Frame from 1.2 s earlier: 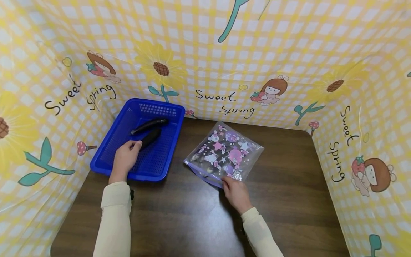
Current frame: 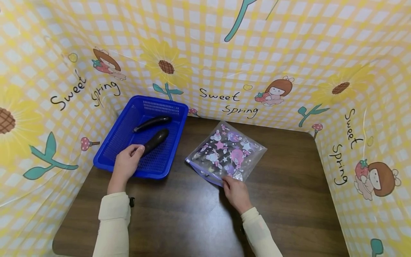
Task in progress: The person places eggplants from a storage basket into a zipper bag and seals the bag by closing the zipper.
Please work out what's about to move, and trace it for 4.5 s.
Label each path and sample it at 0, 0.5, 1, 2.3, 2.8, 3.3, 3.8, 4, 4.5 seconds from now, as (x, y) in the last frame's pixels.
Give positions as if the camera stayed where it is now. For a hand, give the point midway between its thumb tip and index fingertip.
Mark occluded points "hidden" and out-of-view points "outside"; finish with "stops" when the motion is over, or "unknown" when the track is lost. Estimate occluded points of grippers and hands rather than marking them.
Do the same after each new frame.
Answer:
thick dark purple eggplant: (155, 141) (160, 147) (167, 150) (199, 174) (199, 172) (219, 168) (206, 181) (206, 189) (213, 181)
left hand: (138, 146) (144, 150) (149, 152) (182, 175) (183, 173) (202, 168) (187, 178) (187, 182) (195, 177)
right hand: (216, 179) (216, 179) (216, 179) (216, 179) (215, 180) (216, 180) (220, 178) (220, 177) (224, 176)

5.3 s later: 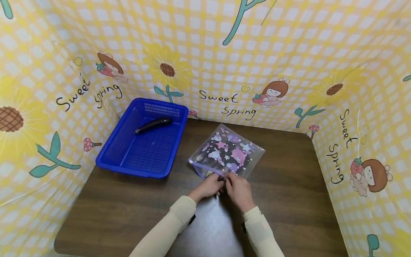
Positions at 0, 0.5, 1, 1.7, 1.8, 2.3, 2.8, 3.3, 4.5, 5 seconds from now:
slender curved dark eggplant: (153, 124) (153, 124) (153, 124) (159, 122) (159, 124) (163, 129) (165, 137) (164, 134) (183, 148) (195, 173)
left hand: (219, 179) (210, 188) (160, 130) (153, 128) (151, 128) (150, 135) (157, 143) (154, 133) (169, 149) (180, 172)

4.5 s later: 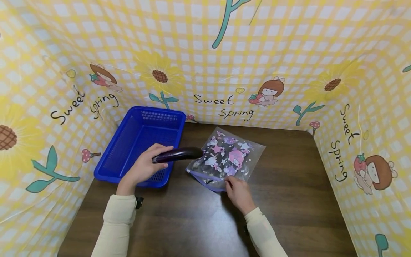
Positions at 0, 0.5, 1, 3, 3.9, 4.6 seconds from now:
slender curved dark eggplant: (179, 154) (192, 179) (200, 187) hidden hidden hidden
left hand: (165, 155) (177, 178) (187, 186) unknown
right hand: (219, 180) (218, 180) (218, 180) (210, 182) (216, 201) (221, 200)

